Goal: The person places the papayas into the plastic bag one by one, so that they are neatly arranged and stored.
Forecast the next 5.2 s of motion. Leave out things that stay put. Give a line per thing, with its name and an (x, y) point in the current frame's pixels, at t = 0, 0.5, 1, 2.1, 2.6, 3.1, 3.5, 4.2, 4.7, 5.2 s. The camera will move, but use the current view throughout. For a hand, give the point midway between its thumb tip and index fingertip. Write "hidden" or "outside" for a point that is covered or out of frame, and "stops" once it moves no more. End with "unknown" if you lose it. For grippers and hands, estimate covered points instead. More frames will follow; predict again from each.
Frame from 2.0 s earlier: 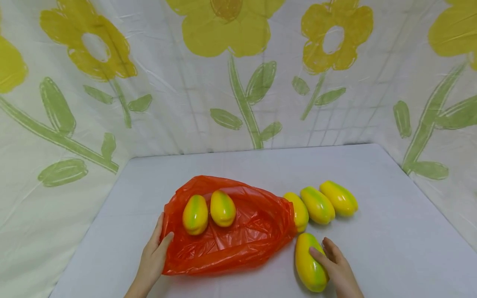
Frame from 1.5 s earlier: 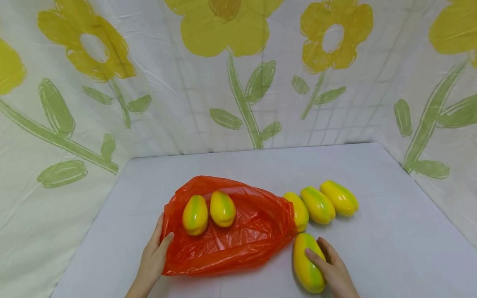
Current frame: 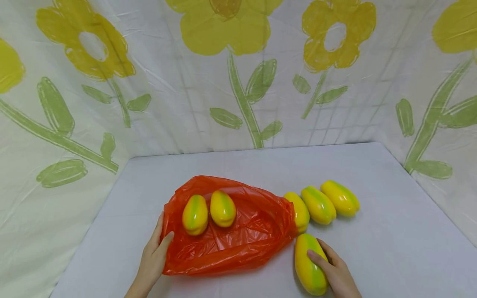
yellow-green papaya: (312, 264) (313, 262) (314, 256) (286, 238) (274, 233) (267, 224) (260, 224) (253, 220) (252, 215) (252, 210)
right hand: (309, 242) (310, 239) (309, 233) (282, 217) (269, 212) (263, 205) (254, 206) (245, 206) (246, 200) (248, 195)

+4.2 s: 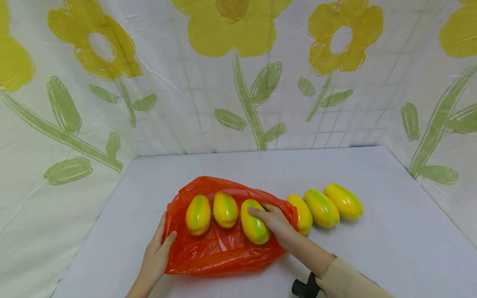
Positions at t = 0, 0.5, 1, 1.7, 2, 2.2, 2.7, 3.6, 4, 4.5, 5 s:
yellow-green papaya: (256, 222) (255, 216) (255, 211) (251, 205) stops
right hand: (248, 207) (249, 202) (251, 196) (245, 191) (244, 192) (243, 190) (241, 189) (241, 190) (247, 194) (249, 200) (252, 204)

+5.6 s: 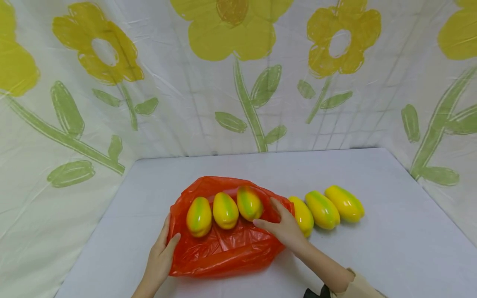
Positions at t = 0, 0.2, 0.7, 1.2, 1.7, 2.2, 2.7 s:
right hand: (260, 209) (263, 209) (278, 211) (301, 205) (322, 197) (340, 185) (351, 181)

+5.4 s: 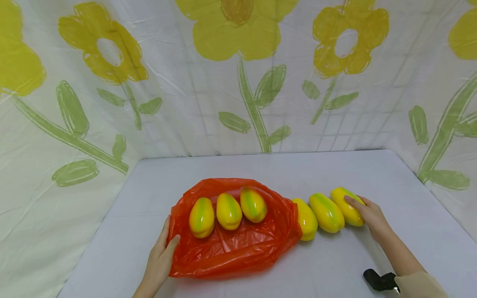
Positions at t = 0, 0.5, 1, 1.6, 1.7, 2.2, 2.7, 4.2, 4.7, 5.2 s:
yellow-green papaya: hidden hidden hidden (353, 204) (353, 204) (352, 202) (349, 200) (319, 207) (298, 211) (287, 212)

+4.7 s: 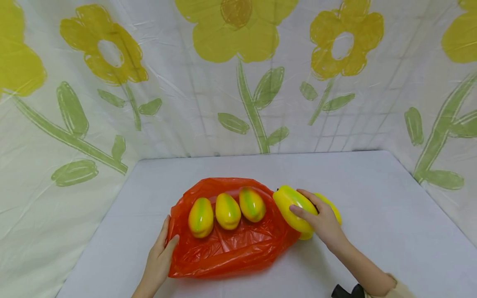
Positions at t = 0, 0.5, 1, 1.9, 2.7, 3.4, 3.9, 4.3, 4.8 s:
yellow-green papaya: (296, 209) (285, 211) (274, 215) (243, 226) (215, 237) (207, 250) (206, 250) (204, 249) (203, 252)
right hand: (292, 198) (281, 199) (269, 204) (236, 214) (211, 222) (204, 235) (204, 234) (201, 234) (200, 243)

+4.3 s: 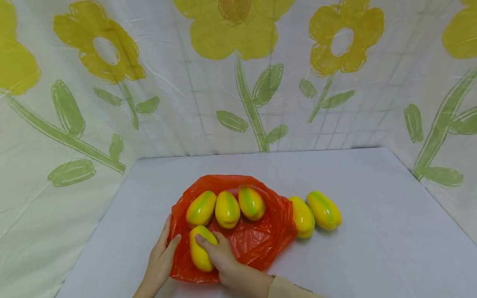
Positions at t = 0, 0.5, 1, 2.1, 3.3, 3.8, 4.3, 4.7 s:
right hand: (201, 234) (200, 242) (196, 239) (211, 233) (245, 216) (267, 209) (297, 197) (312, 194)

